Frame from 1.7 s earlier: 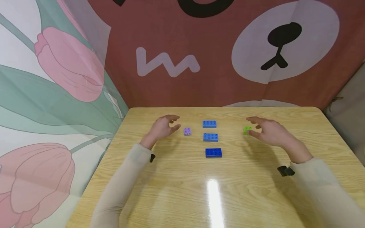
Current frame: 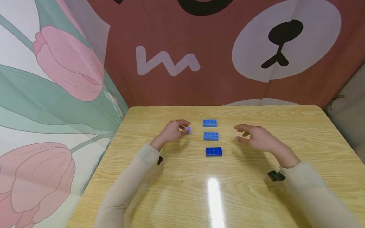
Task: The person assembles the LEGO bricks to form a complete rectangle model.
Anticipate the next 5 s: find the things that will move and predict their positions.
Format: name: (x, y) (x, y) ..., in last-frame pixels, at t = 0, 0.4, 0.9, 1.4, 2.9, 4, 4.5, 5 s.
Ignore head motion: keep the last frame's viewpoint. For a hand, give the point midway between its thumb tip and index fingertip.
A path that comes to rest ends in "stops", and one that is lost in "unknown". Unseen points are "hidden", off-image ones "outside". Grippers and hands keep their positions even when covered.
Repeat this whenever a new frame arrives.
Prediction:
dark blue LEGO brick: (214, 151) (214, 151) (214, 151) (214, 151) (214, 151) (215, 151) (218, 149) (222, 147)
left hand: (192, 128) (195, 129) (198, 130) (201, 132) (207, 134) (208, 135) (206, 137) (205, 138)
right hand: (237, 133) (235, 135) (232, 137) (230, 139) (222, 146) (222, 151) (225, 149) (229, 147)

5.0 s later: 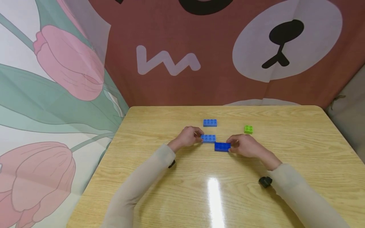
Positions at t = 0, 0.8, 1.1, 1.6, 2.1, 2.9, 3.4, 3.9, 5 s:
right hand: (230, 147) (233, 144) (233, 143) (232, 143) (232, 142) (228, 134) (223, 127) (221, 123) (217, 120)

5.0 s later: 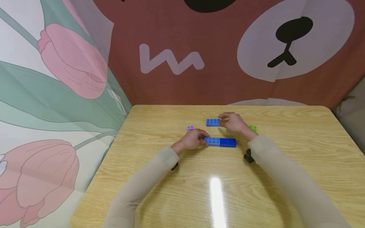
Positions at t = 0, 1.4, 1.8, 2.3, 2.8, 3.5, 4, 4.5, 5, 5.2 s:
light blue LEGO brick: (213, 122) (213, 124) (215, 124) (217, 124) (219, 127) (220, 133) (221, 138) stops
right hand: (220, 120) (218, 124) (220, 124) (223, 124) (225, 127) (226, 134) (227, 138) stops

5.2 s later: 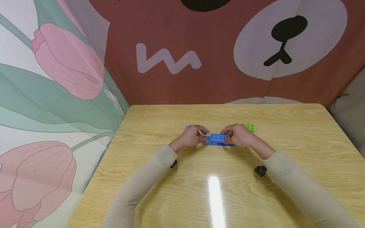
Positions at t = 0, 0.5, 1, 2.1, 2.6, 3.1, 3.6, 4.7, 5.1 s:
right hand: (224, 138) (224, 138) (224, 137) (224, 138) (224, 139) (223, 138) (224, 138) (232, 130) (238, 127)

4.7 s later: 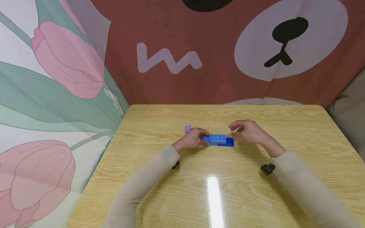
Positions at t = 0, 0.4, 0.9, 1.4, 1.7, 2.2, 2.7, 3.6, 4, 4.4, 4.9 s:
small lime green LEGO brick: (250, 129) (250, 129) (250, 129) (250, 129) (250, 129) (249, 128) (247, 127) (237, 131) (233, 135) (231, 138) (230, 139)
right hand: (232, 131) (238, 127) (245, 124) (249, 125) (249, 126) (249, 128) (246, 128) (237, 131) (233, 135) (231, 138) (230, 139)

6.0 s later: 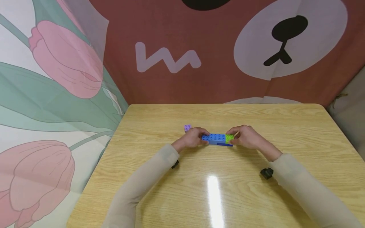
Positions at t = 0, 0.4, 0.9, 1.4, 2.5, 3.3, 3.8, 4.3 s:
small purple LEGO brick: (187, 127) (187, 127) hidden hidden (188, 128) (190, 129) (196, 132) (201, 134)
left hand: (211, 140) (211, 140) (206, 134) (196, 128) (191, 128) (194, 129) (200, 133) (206, 135)

